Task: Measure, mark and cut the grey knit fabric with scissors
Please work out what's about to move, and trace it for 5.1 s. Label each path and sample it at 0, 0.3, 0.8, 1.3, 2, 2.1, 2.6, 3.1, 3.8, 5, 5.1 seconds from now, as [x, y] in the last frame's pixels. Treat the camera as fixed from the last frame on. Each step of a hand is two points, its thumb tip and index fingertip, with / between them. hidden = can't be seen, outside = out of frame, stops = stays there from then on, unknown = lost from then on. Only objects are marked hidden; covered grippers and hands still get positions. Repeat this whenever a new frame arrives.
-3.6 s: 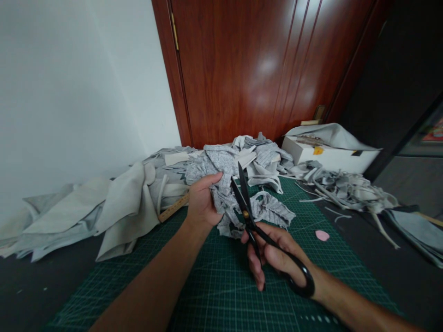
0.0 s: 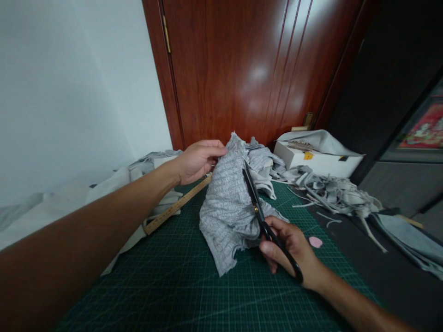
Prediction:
black tailor's scissors: [259, 213] [258, 215] [261, 212] [261, 211] [263, 209] stops
grey knit fabric piece: [229, 203] [227, 204] [232, 208] [233, 208] [235, 208] [235, 208] [235, 208] [236, 208] [236, 209] stops
left hand: [230, 153]/[225, 156] [234, 148]/[227, 150] [247, 154]/[236, 144] [245, 151]/[238, 142] [248, 151]/[237, 139] [249, 152]/[239, 139] [251, 152]/[240, 138] [251, 154]/[243, 139] [254, 158]/[246, 140] [259, 162]/[253, 148] [259, 162]/[253, 149]
right hand: [257, 248]/[262, 243] [261, 260]/[261, 245] [263, 253]/[261, 242] [261, 249]/[261, 240] [258, 247]/[261, 238] [260, 251]/[261, 238] [256, 246]/[261, 236] [258, 249]/[263, 238] [258, 250]/[262, 236] [257, 241]/[263, 236] [256, 241]/[262, 236]

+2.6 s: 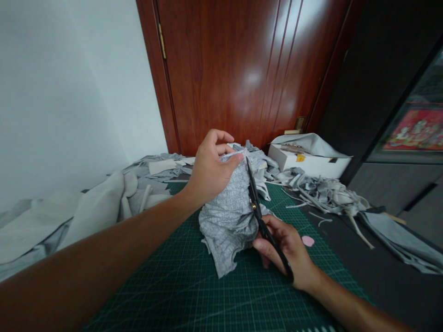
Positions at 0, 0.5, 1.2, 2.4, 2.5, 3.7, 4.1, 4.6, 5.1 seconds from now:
black tailor's scissors: [257, 210] [258, 210] [259, 211] [260, 208] [259, 208] [285, 170] [328, 128] [266, 182] [275, 183]
grey knit fabric piece: [229, 210] [230, 210] [231, 211] [232, 213] [231, 214] [240, 192] [250, 184] [242, 216] [248, 213]
left hand: [244, 155]/[234, 142] [245, 158]/[236, 143] [247, 161]/[239, 144] [252, 165]/[246, 151] [252, 165]/[246, 153] [241, 130]/[232, 129] [210, 148]/[201, 128] [206, 222]/[208, 212] [222, 201]/[225, 207]
right hand: [250, 246]/[255, 237] [252, 250]/[258, 239] [252, 250]/[256, 237] [251, 241]/[257, 237] [250, 242]/[257, 237] [265, 195]/[277, 186] [294, 149]/[310, 145] [254, 194]/[265, 196] [264, 196]/[274, 202]

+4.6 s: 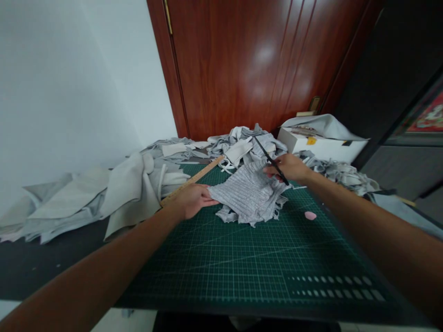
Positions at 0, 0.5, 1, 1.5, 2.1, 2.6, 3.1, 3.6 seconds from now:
black tailor's scissors: [272, 161] [281, 162] [296, 153] [252, 185] [265, 160] [264, 155] [269, 147] [253, 179]
grey knit fabric piece: [248, 192] [254, 189] [219, 133] [207, 194] [227, 188] [231, 184] [237, 177] [226, 147]
left hand: [215, 195]/[217, 187] [230, 179]/[232, 184] [190, 87]/[196, 84] [222, 199]/[223, 188] [246, 188]/[242, 180] [236, 181]/[236, 174] [260, 177]/[257, 167] [237, 147]/[230, 148]
right hand: [260, 173]/[270, 175] [270, 174]/[279, 179] [280, 159]/[293, 166] [240, 177]/[245, 190] [253, 173]/[260, 172] [256, 168]/[260, 165] [259, 155]/[266, 160] [247, 197]/[249, 197]

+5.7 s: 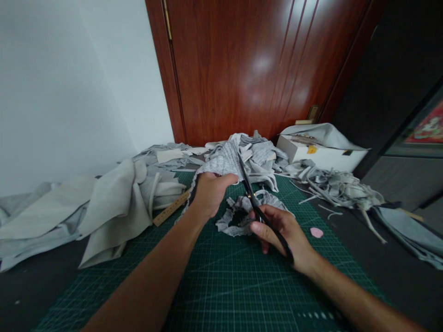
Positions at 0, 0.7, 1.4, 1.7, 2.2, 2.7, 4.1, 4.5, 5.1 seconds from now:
grey knit fabric piece: hidden [217, 164] [216, 170] [217, 174] [222, 180] [221, 178] hidden hidden [219, 176]
right hand: [247, 226]/[250, 223] [243, 232]/[249, 226] [241, 234]/[249, 228] [241, 234]/[249, 226] [245, 227]/[251, 223] [244, 226]/[251, 227] [245, 225]/[254, 221] [245, 225]/[253, 222] [240, 231]/[250, 227]

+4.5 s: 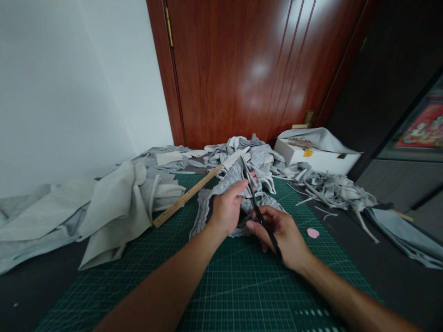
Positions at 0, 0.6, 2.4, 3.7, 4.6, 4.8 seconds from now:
black tailor's scissors: [255, 203] [251, 207] [250, 206] [248, 210] [252, 204] [255, 203]
grey knit fabric piece: hidden [219, 177] hidden [216, 184] [224, 191] [227, 192]
right hand: [244, 225]/[252, 222] [240, 231]/[249, 227] [239, 228]/[248, 229] [239, 233]/[244, 231] [241, 232]/[248, 226] [242, 230]/[250, 226]

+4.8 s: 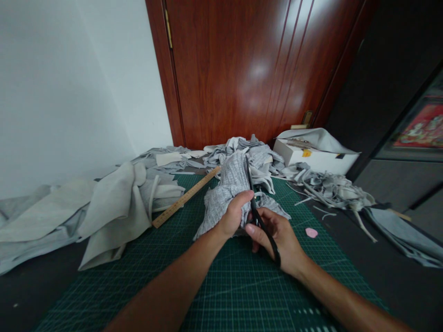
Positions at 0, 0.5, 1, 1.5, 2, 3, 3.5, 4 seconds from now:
black tailor's scissors: [253, 203] [254, 203] [255, 203] [256, 203] [258, 203] [260, 202] [260, 200] [285, 189]
grey knit fabric piece: [226, 192] [227, 192] [228, 192] hidden hidden [232, 195] [208, 181] [243, 195]
right hand: [241, 230]/[249, 226] [244, 226]/[249, 227] [248, 220]/[250, 226] [245, 223]/[250, 224] [248, 221]/[253, 223] [247, 218]/[254, 219] [250, 213]/[255, 217] [273, 194]/[276, 200]

